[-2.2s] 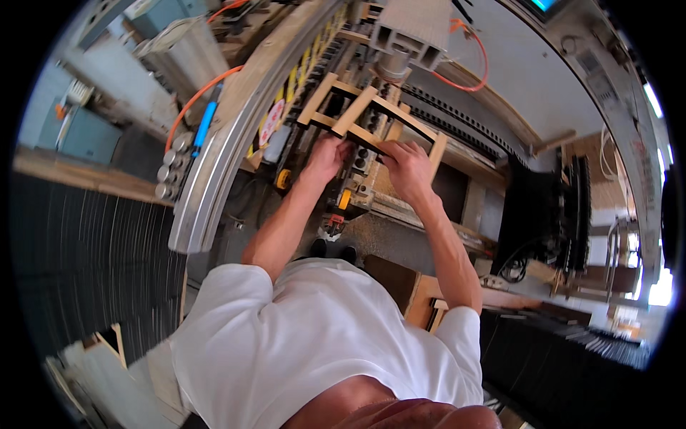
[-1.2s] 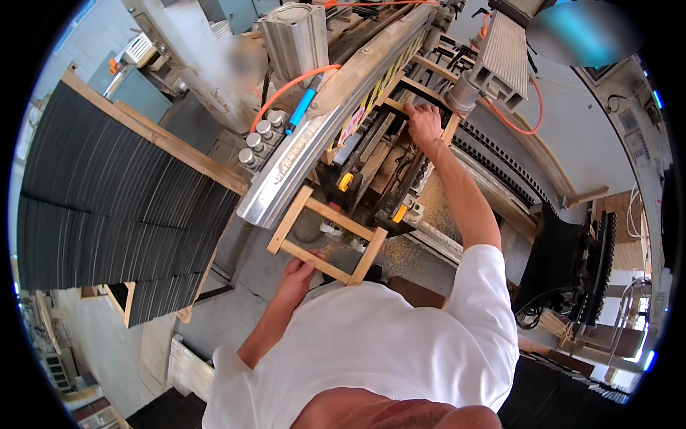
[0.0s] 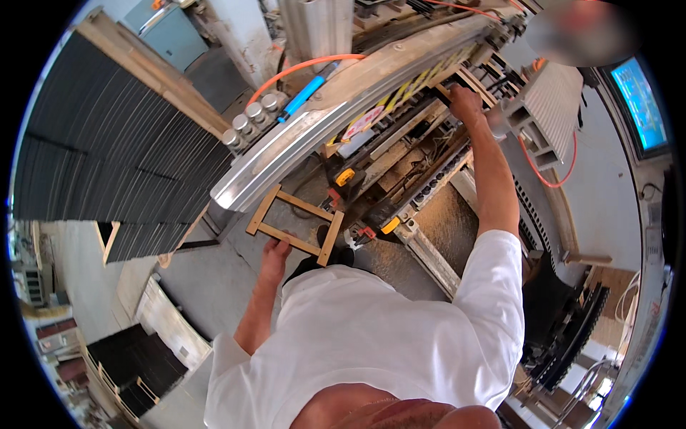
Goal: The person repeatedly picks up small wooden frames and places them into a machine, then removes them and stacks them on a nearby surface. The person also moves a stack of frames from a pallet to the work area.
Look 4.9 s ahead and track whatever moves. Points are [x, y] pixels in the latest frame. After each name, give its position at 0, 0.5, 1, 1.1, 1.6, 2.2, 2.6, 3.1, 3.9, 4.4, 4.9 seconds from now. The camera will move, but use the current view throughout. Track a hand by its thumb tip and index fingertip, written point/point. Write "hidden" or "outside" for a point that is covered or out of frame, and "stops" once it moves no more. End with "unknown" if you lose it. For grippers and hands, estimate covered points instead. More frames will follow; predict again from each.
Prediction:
small wooden frame with black edges: [295, 223] [236, 238] [110, 261] [101, 243] [116, 203] [101, 238] stops
small wooden frame with black edges: [465, 89] [468, 91] [461, 103] [461, 103] [461, 103] [461, 103] [461, 103] [461, 103] [466, 104] [426, 156] [390, 189]
small wooden frame with black edges: [410, 368] [410, 368] [410, 368] [410, 368] [410, 368] [410, 368] [408, 372] [441, 372] [463, 296] [448, 150] [450, 130]
left hand: [287, 240]/[289, 233] [228, 260]/[229, 249] [100, 283]/[103, 275] [91, 264]/[95, 257] [99, 223]/[100, 223] [261, 267]/[267, 258] [317, 285]/[322, 278] [353, 218]/[357, 213] [452, 102]/[451, 108] [426, 166]/[433, 162] [372, 193]/[378, 186]
right hand: [457, 100]/[453, 93] [459, 99]/[458, 93] [433, 91]/[439, 84] [412, 115]/[418, 107] [349, 237]/[352, 230] [402, 372]/[416, 374] [386, 375]/[401, 375] [419, 384]/[431, 382] [441, 323]/[452, 315] [444, 182]/[447, 169] [442, 148]/[443, 133]

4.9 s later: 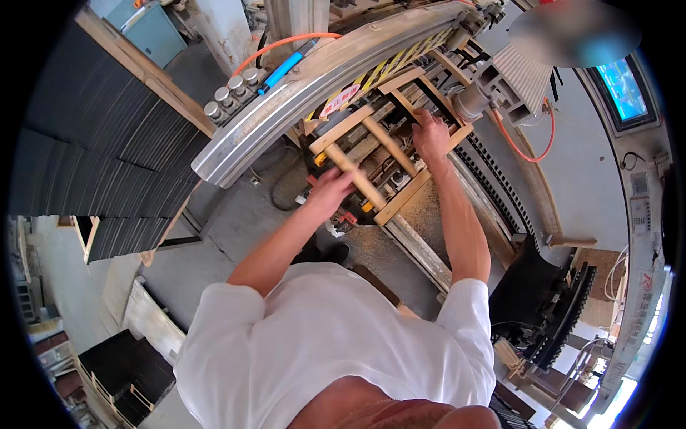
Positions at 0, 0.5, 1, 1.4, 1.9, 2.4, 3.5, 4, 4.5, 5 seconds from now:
small wooden frame with black edges: [370, 164] [286, 213] [271, 211] [288, 212] [262, 224] [186, 257] [72, 235] [75, 221] [80, 232] [80, 232]
small wooden frame with black edges: [427, 109] [440, 83] [443, 79] [440, 78] [445, 78] [442, 72] [447, 91] stops
left hand: [352, 172]/[358, 166] [269, 233]/[277, 227] [255, 225]/[262, 222] [272, 224]/[276, 222] [259, 236]/[261, 232] [185, 268]/[185, 258] [100, 235]/[91, 224] [107, 234]/[102, 224] [97, 234]/[87, 214] [279, 251]/[282, 239]
right hand: [419, 127]/[420, 113] [430, 102]/[430, 94] [436, 88]/[436, 82] [434, 88]/[432, 81] [433, 84]/[433, 76] [439, 90]/[441, 80] [300, 216]/[304, 210] [310, 249]/[314, 242] [376, 293]/[383, 288] [378, 358]/[387, 362]

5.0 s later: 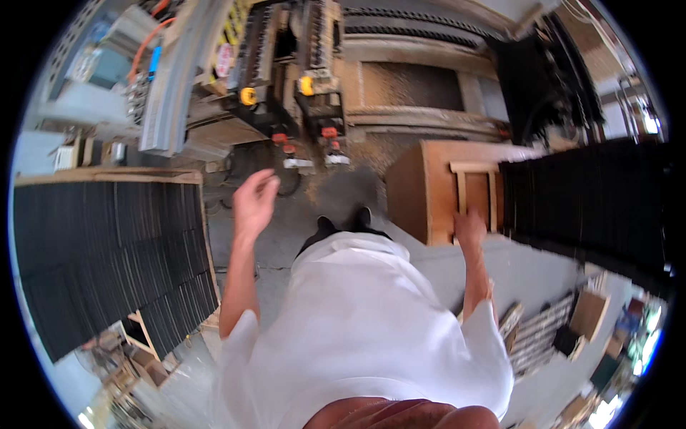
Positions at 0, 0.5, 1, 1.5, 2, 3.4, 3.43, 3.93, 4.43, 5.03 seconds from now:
small wooden frame with black edges: outside outside outside [283, 27] [280, 84] [266, 167] [266, 170] [232, 202] [170, 350] [140, 313]
small wooden frame with black edges: [477, 199] [491, 167] [397, 24] [277, 2] [266, 4] outside outside outside [222, 10] [222, 10]
left hand: [273, 180]/[269, 171] [279, 19]/[282, 26] [281, 7]/[282, 13] [291, 44]/[292, 38] [273, 112]/[274, 106] [264, 182]/[266, 179] [263, 182]/[266, 179] [232, 224]/[227, 218] [175, 382]/[172, 373] [134, 336]/[135, 339]
right hand: [457, 215]/[468, 212] [484, 191]/[489, 184] [417, 70]/[418, 57] [305, 31]/[298, 25] [288, 27]/[282, 22] outside outside outside outside [283, 162]/[282, 155]

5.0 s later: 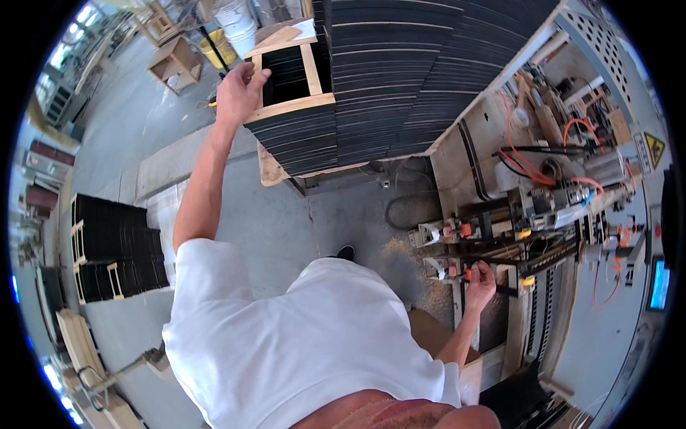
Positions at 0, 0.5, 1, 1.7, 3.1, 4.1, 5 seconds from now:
left hand: [269, 75]/[257, 72] [305, 112]/[301, 97] [314, 123]/[310, 90] [358, 349]/[360, 342] outside outside outside
right hand: [475, 267]/[479, 264] [401, 308]/[405, 306] [344, 332]/[347, 330] [287, 385]/[285, 383] outside outside outside

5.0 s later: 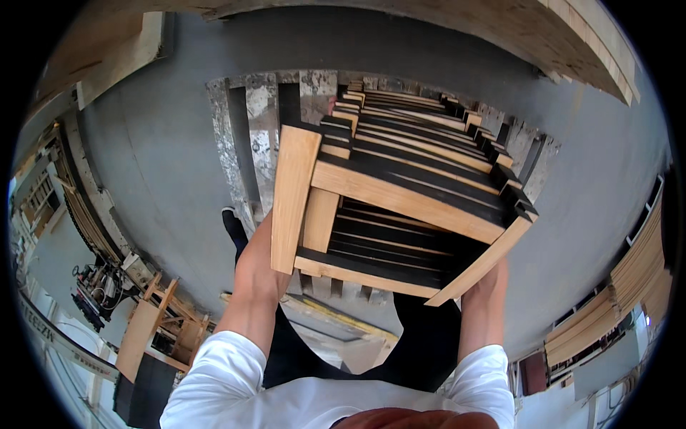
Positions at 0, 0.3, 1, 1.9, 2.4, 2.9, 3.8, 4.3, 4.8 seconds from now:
stack of wooden frames: [402, 198] [404, 197] [307, 380] [152, 418] [188, 421] [203, 425] [201, 407] [185, 394] [175, 390]
small wooden frame with black edges: [394, 227] [399, 231] [309, 402] [155, 406] [190, 415] [205, 422] [201, 404] [182, 387] [172, 385]
left hand: [299, 145]/[331, 149] [288, 184]/[322, 181] [235, 214]/[281, 206] [164, 393]/[160, 387] [216, 421]/[210, 414] [227, 425]/[223, 419] [208, 401]/[206, 399] [179, 382]/[179, 381] [161, 370]/[162, 370]
right hand: [495, 225]/[477, 218] [497, 239]/[484, 229] [452, 386]/[447, 360] [130, 422]/[134, 411] [147, 386]/[150, 378] [196, 396]/[200, 391] [199, 385]/[201, 380] [195, 382]/[196, 376] [188, 387]/[187, 381]

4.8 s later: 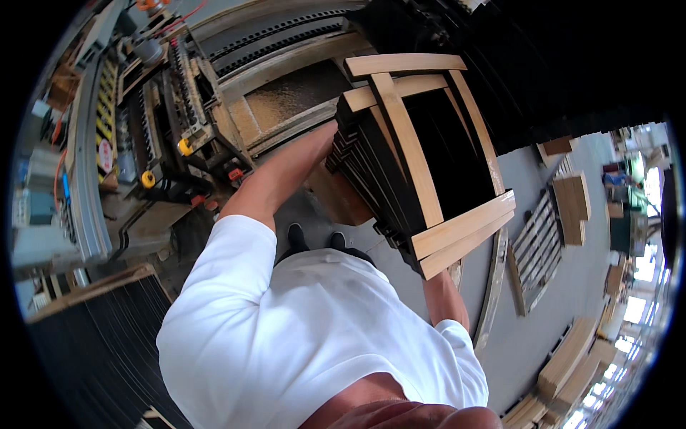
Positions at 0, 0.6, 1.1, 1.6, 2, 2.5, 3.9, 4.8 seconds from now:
small wooden frame with black edges: [136, 73] [136, 73] [136, 73] [136, 73] [136, 73] [136, 73] [140, 74] [130, 138]
stack of wooden frames: [413, 166] [403, 146] [410, 128] [396, 129] [413, 144] [402, 134] stops
small wooden frame with black edges: [437, 150] [433, 132] [435, 122] [416, 93] [363, 70] [439, 115] [210, 83] [147, 114]
left hand: [359, 106]/[367, 110] [330, 169]/[337, 154] [345, 148]/[348, 135] [332, 142]/[335, 128] [373, 212]/[363, 203] [380, 216]/[370, 207] [143, 79]/[151, 83] [162, 136]/[163, 130]
right hand: [435, 206]/[426, 196] [401, 226]/[402, 223] [416, 196]/[406, 192] [473, 195]/[467, 192] [400, 230]/[403, 225] [469, 170]/[491, 148] [221, 99]/[226, 88] [160, 127]/[150, 121]

